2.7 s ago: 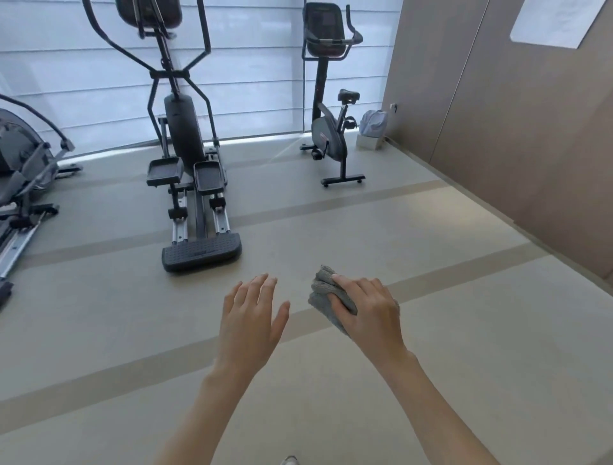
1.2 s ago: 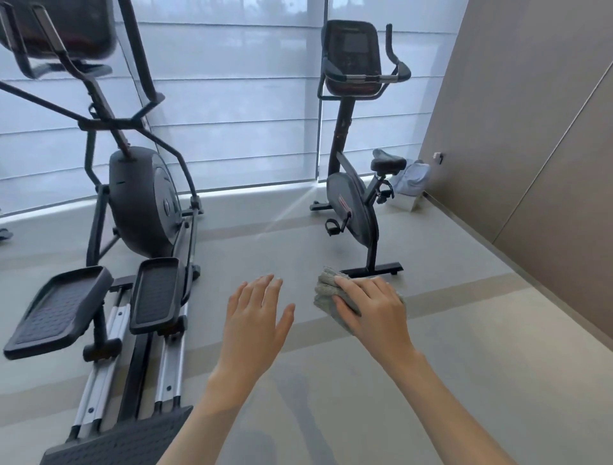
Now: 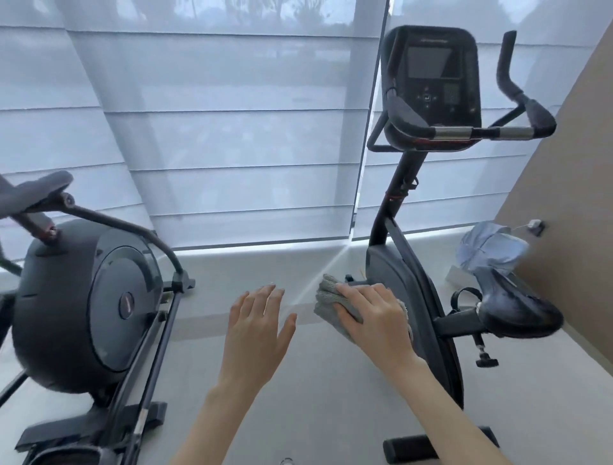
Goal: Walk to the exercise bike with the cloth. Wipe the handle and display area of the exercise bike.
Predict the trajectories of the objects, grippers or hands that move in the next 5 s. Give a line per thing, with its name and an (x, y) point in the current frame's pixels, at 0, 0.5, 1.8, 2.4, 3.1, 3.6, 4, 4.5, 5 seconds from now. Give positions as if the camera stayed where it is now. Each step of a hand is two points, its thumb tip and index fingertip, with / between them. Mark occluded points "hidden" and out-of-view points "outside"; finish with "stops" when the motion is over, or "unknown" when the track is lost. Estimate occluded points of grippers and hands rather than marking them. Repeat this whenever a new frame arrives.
grey-green cleaning cloth: (339, 305) (316, 187) (349, 91) (368, 71) (403, 38) (404, 37) (404, 37) (399, 45) (394, 55)
left hand: (291, 312)/(278, 296) (286, 189)/(279, 185) (337, 91)/(341, 89) (372, 70)/(379, 60) (383, 69)/(393, 61) stops
right hand: (341, 302)/(343, 286) (319, 182)/(320, 176) (349, 91)/(353, 87) (369, 69)/(373, 63) (403, 31)/(410, 28) (403, 33)/(408, 30) (403, 33)/(409, 28) (396, 49)/(403, 46) (392, 60)/(399, 56)

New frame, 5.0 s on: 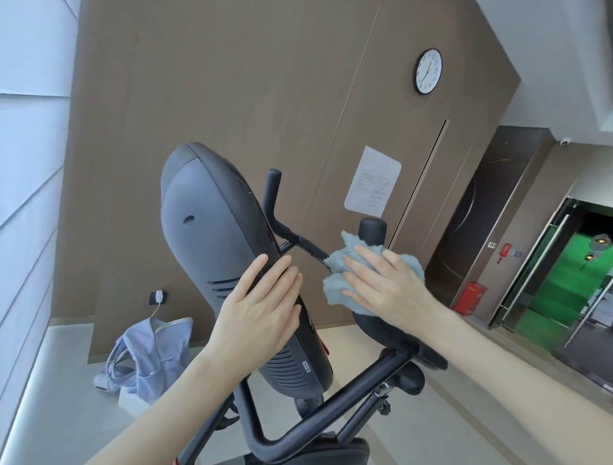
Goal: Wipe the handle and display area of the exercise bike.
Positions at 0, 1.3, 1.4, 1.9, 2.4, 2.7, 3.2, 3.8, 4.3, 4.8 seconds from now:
grey-green cleaning cloth: (364, 273) (360, 241) (357, 264) (357, 276) (363, 266) (368, 281) (377, 262) (369, 289) (377, 294) (373, 317)
left hand: (291, 295)/(287, 270) (293, 294)/(288, 277) (292, 297)/(287, 276) (293, 300)/(288, 279) (330, 299)/(327, 262) (341, 303)/(330, 268) (299, 333)/(279, 292) (305, 335)/(283, 295) (305, 330)/(283, 295) (377, 314)/(374, 273)
right hand: (347, 278)/(352, 267) (359, 248)/(358, 228) (353, 279)/(351, 257) (353, 289)/(353, 265) (361, 277)/(364, 246) (366, 293)/(369, 257) (378, 276)/(383, 233) (369, 309)/(373, 265) (373, 300)/(388, 250) (377, 316)/(372, 277)

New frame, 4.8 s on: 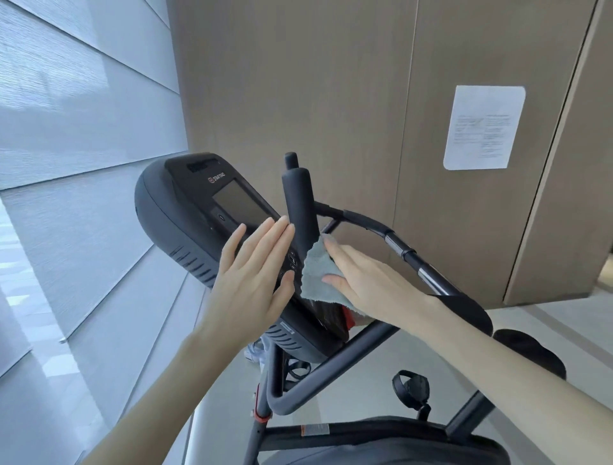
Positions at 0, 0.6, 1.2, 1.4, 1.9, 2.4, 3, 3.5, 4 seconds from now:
grey-green cleaning cloth: (324, 274) (332, 249) (321, 246) (340, 279) (305, 219) (333, 213) (324, 271) (339, 268) (317, 273)
left hand: (287, 265)/(287, 225) (301, 272)/(302, 235) (306, 280)/(300, 240) (302, 279)/(296, 240) (292, 263)/(286, 218) (281, 278)/(274, 237) (269, 297)/(262, 257) (288, 294)/(279, 255) (299, 290)/(287, 255)
right hand: (324, 272)/(323, 232) (328, 240)/(315, 213) (316, 235)/(299, 211) (339, 273)/(331, 276) (301, 218)/(309, 168) (340, 222)/(321, 190) (315, 306)/(315, 287) (338, 273)/(322, 248) (321, 289)/(313, 284)

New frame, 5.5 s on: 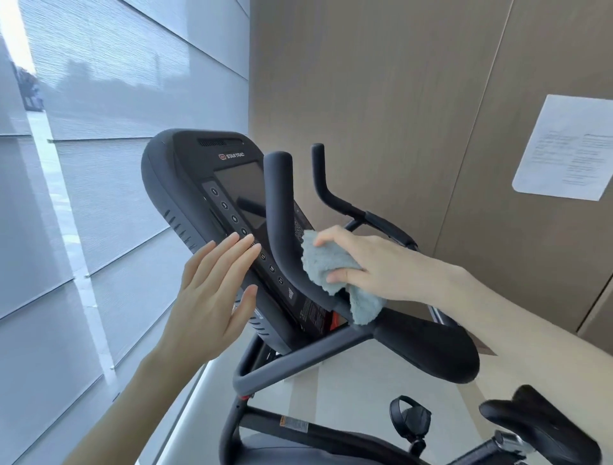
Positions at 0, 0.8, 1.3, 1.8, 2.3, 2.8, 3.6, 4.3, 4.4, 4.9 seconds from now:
grey-green cleaning cloth: (337, 273) (378, 292) (338, 295) (347, 302) (340, 304) (386, 313) (461, 357) (432, 349) (449, 354) (422, 324)
left hand: (250, 279)/(254, 245) (298, 304)/(303, 270) (299, 301)/(305, 269) (296, 302)/(305, 272) (307, 309)/(309, 278) (334, 327)/(342, 291) (329, 330)/(339, 296) (355, 346)/(361, 311) (369, 349)/(373, 313) (386, 352)/(376, 318)
right hand: (325, 274)/(313, 246) (373, 292)/(363, 253) (325, 300)/(343, 286) (346, 316)/(351, 278) (345, 319)/(347, 278) (359, 320)/(374, 284) (444, 353)/(455, 315) (418, 355)/(416, 316) (439, 364)/(435, 327) (414, 319)/(397, 290)

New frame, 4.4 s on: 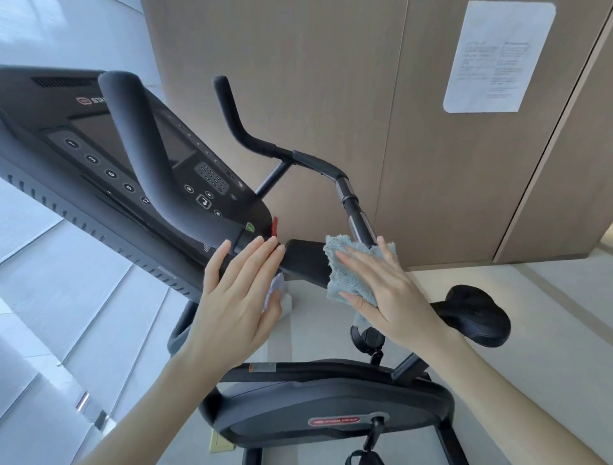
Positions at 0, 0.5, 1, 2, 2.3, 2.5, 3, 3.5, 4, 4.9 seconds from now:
grey-green cleaning cloth: (354, 270) (328, 247) (388, 262) (343, 247) (372, 257) (361, 251) (358, 275) (302, 258) (359, 275) (355, 259)
left hand: (272, 282)/(276, 247) (290, 281)/(281, 251) (292, 286)/(280, 252) (279, 280)/(267, 244) (278, 284)/(267, 248) (277, 285)/(266, 247) (286, 290)/(282, 248) (272, 293)/(261, 255) (326, 299)/(315, 261) (356, 299)/(338, 270)
right hand: (342, 281)/(343, 248) (316, 243)/(300, 218) (387, 267)/(363, 241) (326, 236)/(317, 249) (363, 248)/(346, 242) (352, 232)/(336, 221) (355, 299)/(343, 267) (280, 273)/(279, 231) (357, 297)/(342, 269) (355, 248)/(328, 238)

